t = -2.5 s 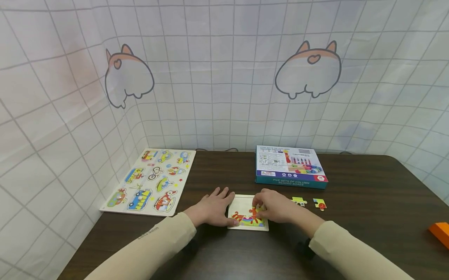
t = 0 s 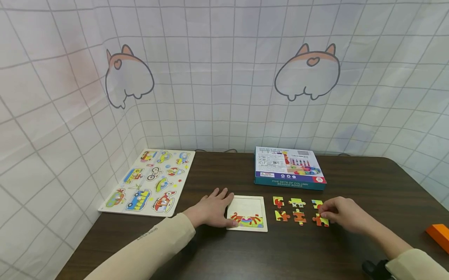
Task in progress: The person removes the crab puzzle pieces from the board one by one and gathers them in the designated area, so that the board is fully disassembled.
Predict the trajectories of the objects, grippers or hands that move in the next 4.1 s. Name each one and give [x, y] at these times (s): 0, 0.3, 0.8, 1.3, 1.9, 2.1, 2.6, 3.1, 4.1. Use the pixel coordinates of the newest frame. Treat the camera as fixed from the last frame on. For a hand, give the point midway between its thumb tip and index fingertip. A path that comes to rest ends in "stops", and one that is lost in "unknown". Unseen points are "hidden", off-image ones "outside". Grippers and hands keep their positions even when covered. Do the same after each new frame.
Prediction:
right hand: [316, 212] [318, 212] [320, 217] [320, 218] [321, 218] [319, 213] [262, 214] [240, 217] [237, 214]

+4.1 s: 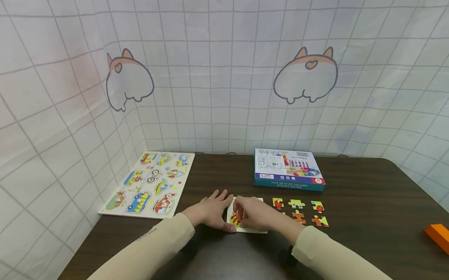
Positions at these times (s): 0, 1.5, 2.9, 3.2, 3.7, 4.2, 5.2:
crab-leg jigsaw corner piece: [236, 219] [283, 228] [283, 233] stops
right hand: [237, 215] [280, 222] [283, 234] [282, 233] [283, 232] [282, 223] [242, 221]

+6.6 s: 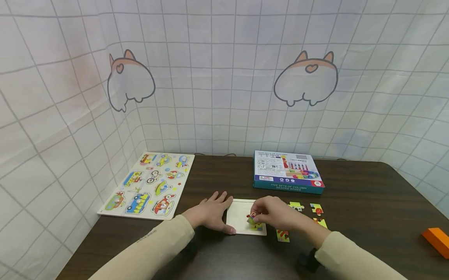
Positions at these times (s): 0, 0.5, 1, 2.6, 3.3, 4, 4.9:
rainbow-striped jigsaw edge piece: [252, 220] [289, 221] [303, 235] stops
right hand: [251, 216] [283, 217] [298, 228] [302, 236] [303, 235] [276, 223] [255, 222]

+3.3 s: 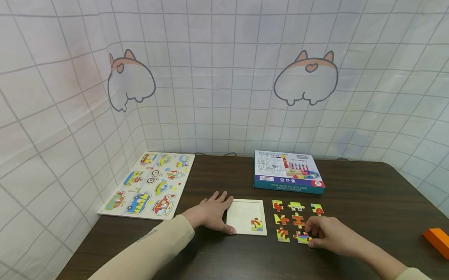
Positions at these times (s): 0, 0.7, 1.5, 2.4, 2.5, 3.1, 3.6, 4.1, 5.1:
crab-leg jigsaw corner piece with blue spot: [257, 225] [257, 225] [257, 224] [279, 219] [289, 219] [331, 236] [325, 241] stops
right hand: [303, 235] [276, 223] [255, 222] [275, 213] [285, 212] [324, 226] [321, 227] [323, 237] [322, 235]

